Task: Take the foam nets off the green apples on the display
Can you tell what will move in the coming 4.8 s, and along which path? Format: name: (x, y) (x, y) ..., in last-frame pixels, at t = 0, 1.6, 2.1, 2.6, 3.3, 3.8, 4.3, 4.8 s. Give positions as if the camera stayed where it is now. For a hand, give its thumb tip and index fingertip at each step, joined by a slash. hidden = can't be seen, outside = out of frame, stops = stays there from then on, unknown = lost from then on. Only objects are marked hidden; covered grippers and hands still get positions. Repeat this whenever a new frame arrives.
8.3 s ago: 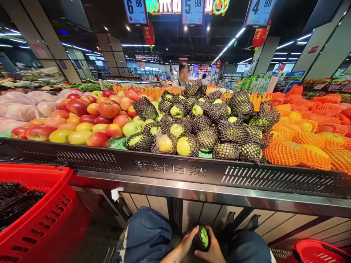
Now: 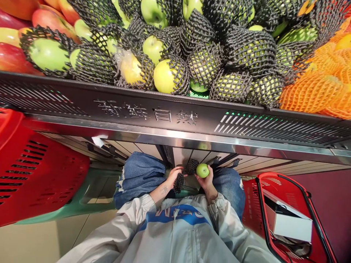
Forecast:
green apple: (202, 170) hidden (192, 179) (189, 174) (190, 176) (190, 172) (193, 171) (194, 173)
black foam net: (183, 177) (184, 182) (188, 186) (188, 179) (188, 181) (185, 177) (189, 174) (189, 174)
left hand: (183, 172)/(183, 169) (187, 171)/(187, 173) (188, 168)/(194, 176) (183, 166)/(192, 171) (185, 168)/(192, 173) (184, 166)/(192, 172) (188, 167)/(194, 175) (188, 172)/(188, 168)

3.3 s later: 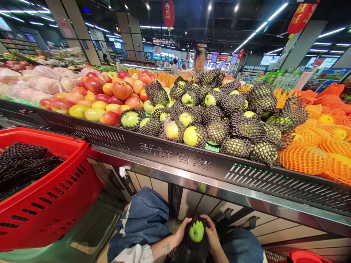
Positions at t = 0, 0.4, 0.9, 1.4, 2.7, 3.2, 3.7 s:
green apple: (196, 231) (196, 225) (200, 224) (201, 227) (199, 227) (194, 243) (197, 233)
black foam net: (194, 239) (190, 231) (194, 227) (195, 227) (198, 228) (192, 242) (196, 233)
left hand: (192, 217)/(199, 227) (191, 215)/(199, 225) (194, 217)/(201, 230) (195, 224)/(195, 218) unknown
right hand: (199, 225)/(200, 217) (193, 239)/(196, 216) (197, 223)/(200, 214) (202, 219)/(200, 218) (201, 225)/(197, 222) (197, 242)/(190, 236) (200, 224)/(194, 230)

